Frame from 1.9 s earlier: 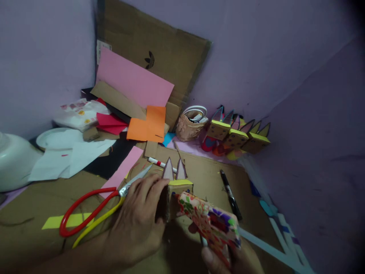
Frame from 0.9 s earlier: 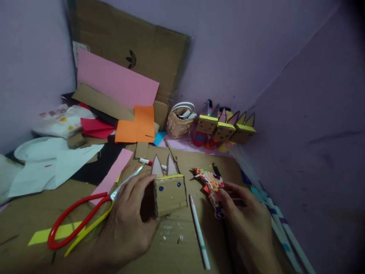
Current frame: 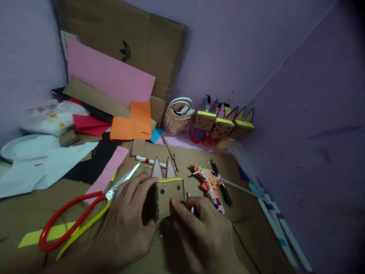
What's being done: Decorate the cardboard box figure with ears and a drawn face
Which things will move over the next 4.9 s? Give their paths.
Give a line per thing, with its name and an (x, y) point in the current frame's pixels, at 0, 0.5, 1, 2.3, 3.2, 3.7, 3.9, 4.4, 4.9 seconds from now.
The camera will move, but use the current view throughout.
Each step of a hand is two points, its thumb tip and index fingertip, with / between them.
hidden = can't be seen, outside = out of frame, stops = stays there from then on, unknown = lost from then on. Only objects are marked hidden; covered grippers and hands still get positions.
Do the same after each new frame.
cardboard box figure with ears: (170, 196) (170, 197) (171, 197) (169, 194) (161, 203) (164, 216) stops
left hand: (148, 210)/(156, 180) (147, 211)/(156, 180) (146, 214)/(158, 181) (161, 207)/(156, 176) (152, 223)/(143, 176) (158, 240)/(163, 197) (158, 241)/(160, 197) (158, 240)/(160, 198) (160, 235)/(161, 195)
right hand: (181, 222)/(172, 202) (180, 222)/(176, 198) (167, 224)/(166, 196) (186, 208)/(182, 188) (191, 216)/(186, 194) (200, 212)/(203, 197) (201, 215)/(212, 195) (201, 225)/(188, 223) (196, 225)/(181, 222)

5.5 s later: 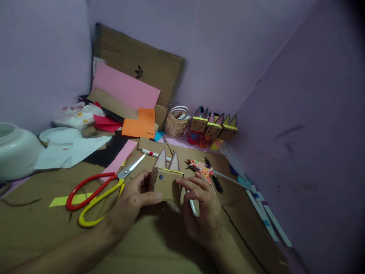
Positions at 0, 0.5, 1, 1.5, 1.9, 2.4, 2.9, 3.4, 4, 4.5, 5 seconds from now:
cardboard box figure with ears: (168, 184) (169, 185) (169, 186) (170, 185) (169, 184) (170, 185) (169, 184) (169, 185) (168, 184) (168, 183) (163, 177)
left hand: (164, 193)/(164, 173) (165, 193)/(165, 175) (165, 195)/(165, 175) (166, 194)/(164, 175) (165, 192)/(164, 174) (165, 194)/(164, 175) (165, 192)/(164, 176) (164, 194)/(164, 173) (163, 192)/(162, 175) (163, 191)/(161, 175) (160, 184)/(157, 169)
right hand: (187, 197)/(182, 197) (188, 196)/(182, 197) (194, 194)/(201, 190) (192, 197)/(195, 191) (194, 194)/(181, 185) (193, 195)/(177, 184) (193, 196)/(177, 182) (194, 191)/(183, 178) (194, 181)/(195, 190) (210, 175)/(212, 199) (202, 176)/(208, 185)

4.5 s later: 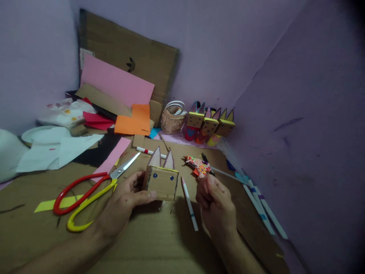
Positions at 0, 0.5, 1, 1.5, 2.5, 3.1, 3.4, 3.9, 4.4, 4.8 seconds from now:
cardboard box figure with ears: (163, 182) (157, 176) (152, 168) (151, 165) (153, 168) stops
floral-patterned hot glue gun: (199, 166) (199, 166) (203, 161) (199, 167) (189, 177) (188, 181) (185, 185) (174, 191) stops
left hand: (157, 190)/(156, 173) (154, 184)/(152, 168) (150, 176)/(149, 162) (150, 173)/(142, 155) (153, 176)/(146, 161) (154, 176)/(145, 160) (155, 176)/(145, 158) (151, 175)/(146, 159) stops
right hand: (206, 173)/(209, 197) (199, 173)/(205, 181) (198, 170)/(201, 173) (195, 179)/(198, 186) (191, 190)/(187, 191) (190, 195)/(183, 183) (192, 195)/(183, 180) (196, 200)/(178, 185) stops

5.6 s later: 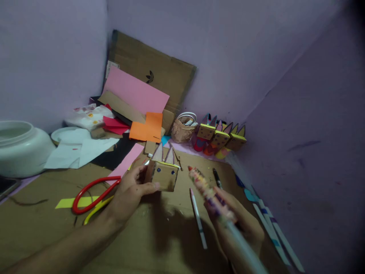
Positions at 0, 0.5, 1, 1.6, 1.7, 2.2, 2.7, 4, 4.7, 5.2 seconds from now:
cardboard box figure with ears: (165, 175) (170, 186) (172, 190) (175, 195) (176, 196) (178, 199) (178, 200) (179, 185) (177, 189) (178, 188)
floral-patterned hot glue gun: (210, 196) (201, 178) stops
left hand: (162, 182)/(157, 166) (163, 186)/(158, 174) (165, 188)/(160, 177) (171, 198)/(160, 178) (172, 200)/(161, 179) (174, 204)/(162, 182) (173, 204)/(162, 181) (172, 189)/(166, 175) (171, 189)/(167, 174) (174, 202)/(168, 173)
right hand: (210, 204)/(209, 191) (205, 185)/(200, 189) (195, 199)/(197, 184) (189, 202)/(185, 181) (190, 203)/(187, 183) (190, 203)/(188, 184) (190, 203)/(186, 183) (189, 200)/(189, 183) (187, 205)/(189, 183) (186, 204)/(191, 181)

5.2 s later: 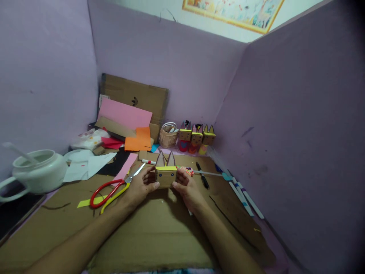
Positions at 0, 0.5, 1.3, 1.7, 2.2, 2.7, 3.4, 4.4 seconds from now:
cardboard box figure with ears: (166, 176) (167, 177) (169, 179) (168, 178) (167, 179) (144, 159) (150, 163) (155, 168)
left hand: (163, 183)/(158, 168) (164, 184)/(159, 169) (165, 187)/(159, 172) (164, 184)/(160, 171) (162, 182)/(161, 172) (143, 164)/(139, 160) (149, 167)/(145, 161) (153, 171)/(148, 165)
right hand: (172, 185)/(175, 170) (176, 181)/(176, 172) (175, 179)/(178, 174) (175, 183)/(177, 173) (170, 184)/(172, 173) (201, 173)/(200, 178) (165, 203)/(162, 205) (168, 202)/(164, 204)

